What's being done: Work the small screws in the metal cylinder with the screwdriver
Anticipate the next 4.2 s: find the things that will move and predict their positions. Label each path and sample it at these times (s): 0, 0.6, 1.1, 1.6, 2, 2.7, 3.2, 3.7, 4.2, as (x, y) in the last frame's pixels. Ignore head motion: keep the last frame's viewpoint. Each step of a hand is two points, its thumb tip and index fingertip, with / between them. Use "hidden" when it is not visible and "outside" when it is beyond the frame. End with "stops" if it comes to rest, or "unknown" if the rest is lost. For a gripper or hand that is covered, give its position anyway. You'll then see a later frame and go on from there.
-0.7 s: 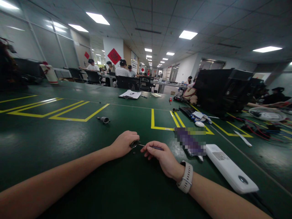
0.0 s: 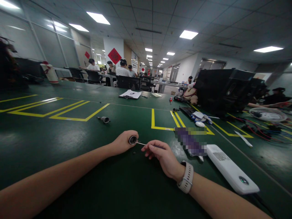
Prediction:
metal cylinder housing: (132, 140) (133, 142) (133, 139) (133, 138) (137, 146) (135, 165) (132, 187) (126, 151) (130, 158)
purple-handled screwdriver: (150, 146) (151, 146) (153, 149) (153, 150) (164, 140) (158, 140) (155, 151) (155, 161) (156, 163)
left hand: (137, 142)/(135, 143) (135, 142)/(135, 144) (135, 141)/(135, 142) (137, 140)/(137, 140) (145, 149)/(143, 146) (151, 192)/(149, 191) (131, 197)/(142, 185) (128, 160)/(133, 148) (131, 161)/(136, 150)
right hand: (149, 146)/(145, 148) (147, 148)/(144, 150) (149, 149)/(149, 154) (150, 148)/(149, 155) (164, 138)/(163, 143) (157, 136)/(155, 138) (158, 139)/(153, 150) (151, 155)/(151, 164) (149, 161)/(149, 170)

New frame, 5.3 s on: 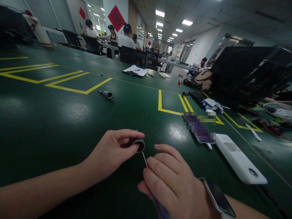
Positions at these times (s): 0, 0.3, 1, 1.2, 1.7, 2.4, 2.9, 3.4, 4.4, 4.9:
purple-handled screwdriver: (154, 192) (151, 191) (149, 190) (151, 190) (154, 189) (154, 188) (177, 154) (163, 156) (165, 180) (170, 177)
right hand: (142, 185)/(143, 182) (140, 186)/(141, 184) (140, 186)/(141, 182) (141, 187)/(142, 183) (142, 185)/(144, 180) (142, 183)/(143, 179) (165, 151)/(162, 161) (156, 151)/(158, 162) (152, 172)/(152, 171) (159, 169)/(154, 171)

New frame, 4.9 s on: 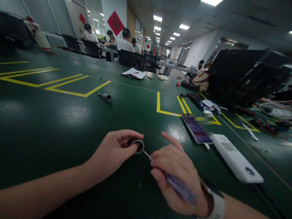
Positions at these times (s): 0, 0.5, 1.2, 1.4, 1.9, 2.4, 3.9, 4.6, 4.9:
metal cylinder housing: (137, 146) (136, 138) (139, 140) (141, 143) (141, 145) (138, 146) (134, 112) (135, 117) (136, 117)
purple-handled screwdriver: (167, 175) (157, 161) (173, 147) (171, 167) (162, 181) (158, 185) (157, 120) (155, 122) (154, 126)
small metal nut: (140, 185) (140, 186) (142, 147) (142, 143) hidden hidden hidden hidden hidden
left hand: (142, 145)/(145, 137) (139, 140)/(137, 131) (142, 141)/(144, 134) (144, 144)/(146, 136) (144, 146)/(147, 138) (142, 144)/(145, 139) (143, 116)/(139, 115) (142, 118)/(138, 119) (142, 118)/(138, 119)
right hand: (156, 168)/(151, 169) (150, 156)/(151, 166) (170, 146)/(164, 149) (161, 166)/(156, 165) (149, 174)/(147, 172) (144, 178)/(145, 177) (151, 119)/(149, 119) (153, 119)/(149, 120) (148, 125)/(144, 125)

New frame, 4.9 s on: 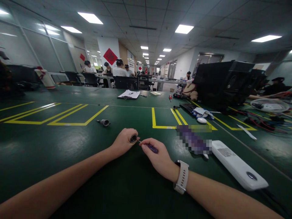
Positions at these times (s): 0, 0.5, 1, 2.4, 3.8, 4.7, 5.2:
right hand: (143, 145)/(140, 146) (145, 142)/(141, 142) (146, 140)/(142, 141) (148, 139)/(144, 141) (150, 139)/(148, 142) (148, 140)/(145, 143) (149, 141)/(146, 144)

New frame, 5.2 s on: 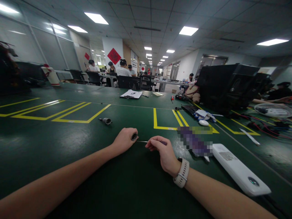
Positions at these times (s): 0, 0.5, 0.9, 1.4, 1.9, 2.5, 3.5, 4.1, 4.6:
left hand: (138, 137)/(136, 139) (138, 137)/(135, 138) (138, 137)/(135, 138) (137, 137)/(135, 138) (138, 137)/(136, 138) (141, 140)/(137, 140) (138, 138)/(139, 133) (138, 137)/(138, 138) (140, 139)/(137, 140)
right hand: (150, 140)/(148, 143) (150, 140)/(148, 143) (149, 142)/(146, 146) (147, 145)/(144, 149) (149, 143)/(146, 148) (149, 144)/(147, 149) (148, 144)/(143, 145) (146, 146)/(141, 146) (148, 141)/(144, 142)

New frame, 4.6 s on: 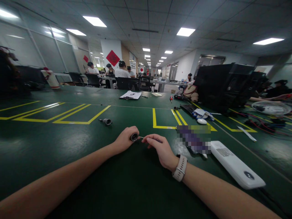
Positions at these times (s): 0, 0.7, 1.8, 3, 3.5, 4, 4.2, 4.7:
left hand: (140, 138)/(137, 139) (140, 138)/(137, 140) (133, 138)/(136, 140) stops
right hand: (147, 139)/(143, 140) (149, 138)/(146, 140) (145, 142)/(142, 142) (148, 139)/(145, 141) (149, 138)/(146, 140) (151, 139)/(148, 143) (151, 139)/(148, 143) (152, 137)/(149, 140)

